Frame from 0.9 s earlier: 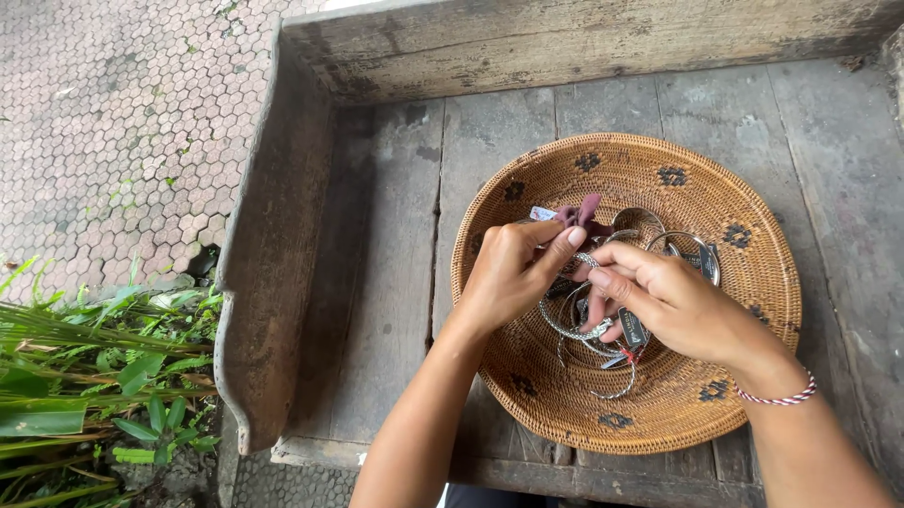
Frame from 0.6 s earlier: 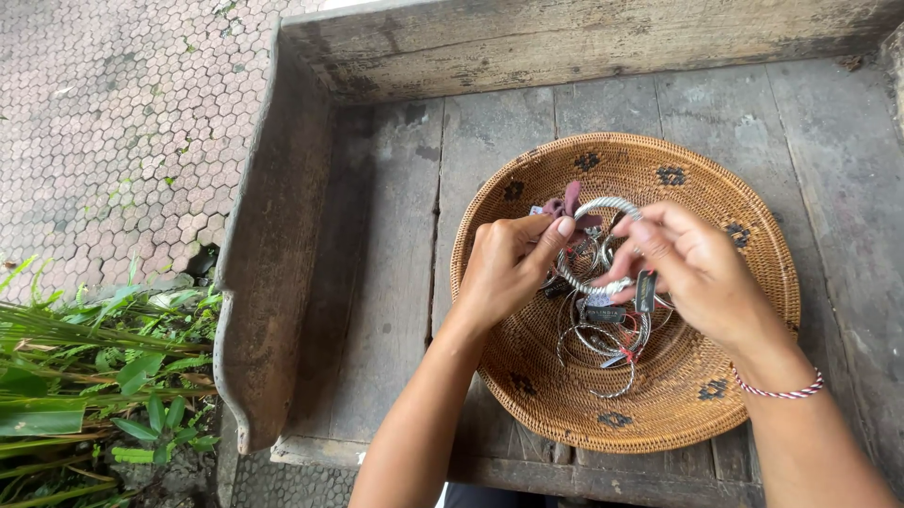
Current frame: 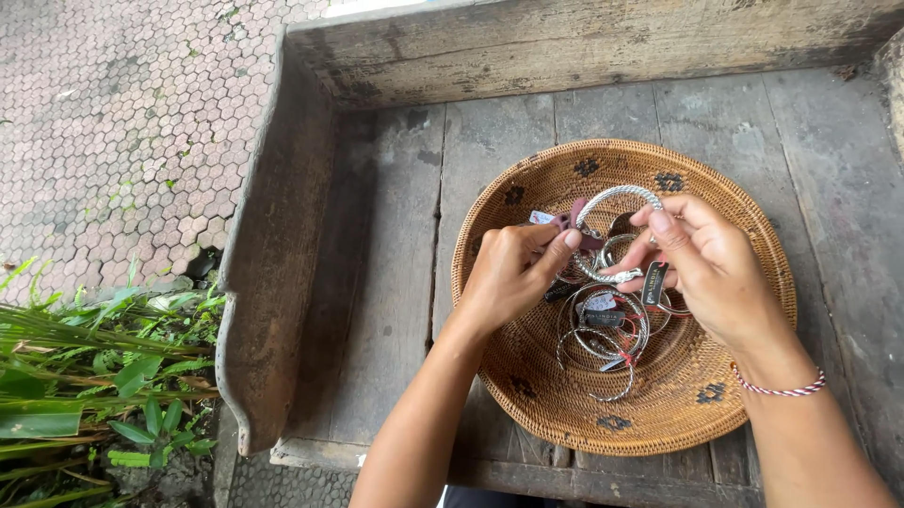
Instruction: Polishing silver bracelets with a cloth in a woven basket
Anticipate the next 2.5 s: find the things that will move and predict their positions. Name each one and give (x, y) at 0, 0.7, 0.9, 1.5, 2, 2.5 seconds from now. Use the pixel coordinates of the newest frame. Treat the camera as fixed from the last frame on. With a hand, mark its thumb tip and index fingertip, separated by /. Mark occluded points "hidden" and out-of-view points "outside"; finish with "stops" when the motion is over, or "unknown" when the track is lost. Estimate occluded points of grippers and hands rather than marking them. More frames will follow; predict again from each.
purple polishing cloth: (575, 223) (572, 223) (571, 219) (584, 203) (605, 202) (618, 204)
thick braided silver bracelet: (616, 234) (608, 243) (577, 292) (634, 233) (634, 263) (647, 257)
left hand: (576, 237)/(570, 259) (576, 239)/(568, 258) (577, 235)/(553, 266) (601, 226)/(594, 222) (593, 239)/(586, 251) (624, 309)/(615, 207)
right hand: (649, 224)/(630, 227) (642, 227)/(623, 234) (596, 278)/(583, 286) (649, 189)/(627, 204) (634, 202)/(650, 243) (642, 202)/(634, 235)

